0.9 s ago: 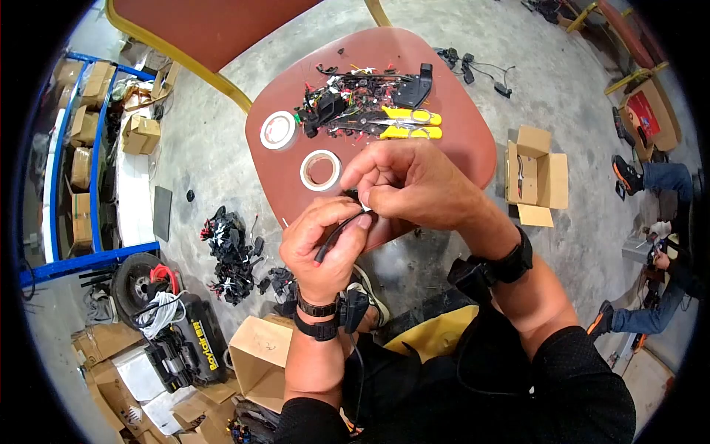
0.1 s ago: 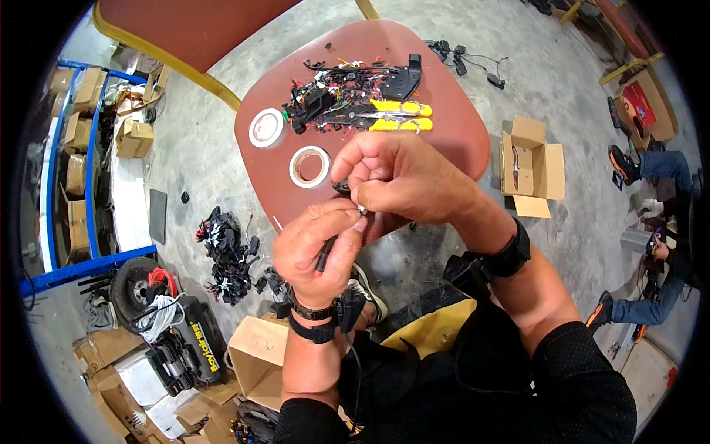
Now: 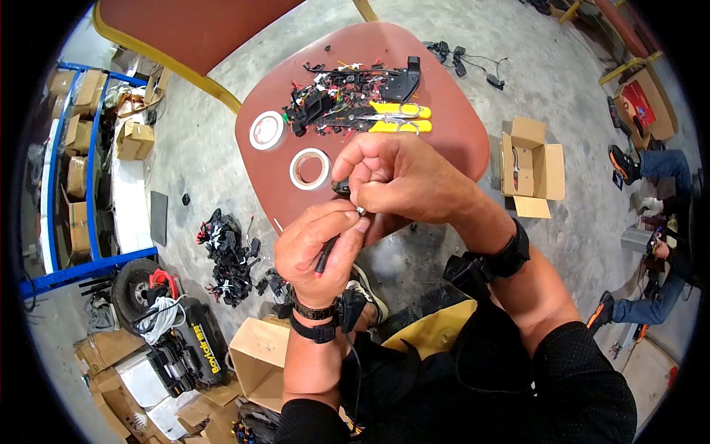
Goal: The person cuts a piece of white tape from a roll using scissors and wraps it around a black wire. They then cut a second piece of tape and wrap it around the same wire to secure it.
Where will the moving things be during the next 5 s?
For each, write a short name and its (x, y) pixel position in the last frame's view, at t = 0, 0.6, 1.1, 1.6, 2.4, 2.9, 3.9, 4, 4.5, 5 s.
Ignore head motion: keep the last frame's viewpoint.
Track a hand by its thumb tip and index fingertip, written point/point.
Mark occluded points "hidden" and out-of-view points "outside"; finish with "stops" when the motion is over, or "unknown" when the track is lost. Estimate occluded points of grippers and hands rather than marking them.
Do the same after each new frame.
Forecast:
short black wire with connector: (342, 226) (333, 223) (326, 222) (321, 226) (308, 223) (305, 217) stops
small piece of white tape: (361, 210) (350, 206) (345, 204) (342, 210) (329, 212) stops
left hand: (359, 222)/(354, 217) (359, 213)/(344, 193) (354, 211)/(343, 202) (349, 216)/(340, 212) (335, 218)/(332, 211) (332, 213)/(328, 202) stops
right hand: (361, 196)/(338, 178) (357, 192)/(334, 178) (359, 193)/(345, 188) (357, 204)/(354, 204) (355, 210)/(341, 200) (361, 201)/(356, 196) (352, 203)/(342, 199) (352, 202)/(343, 198) (351, 211)/(344, 203) (345, 212)/(345, 207)

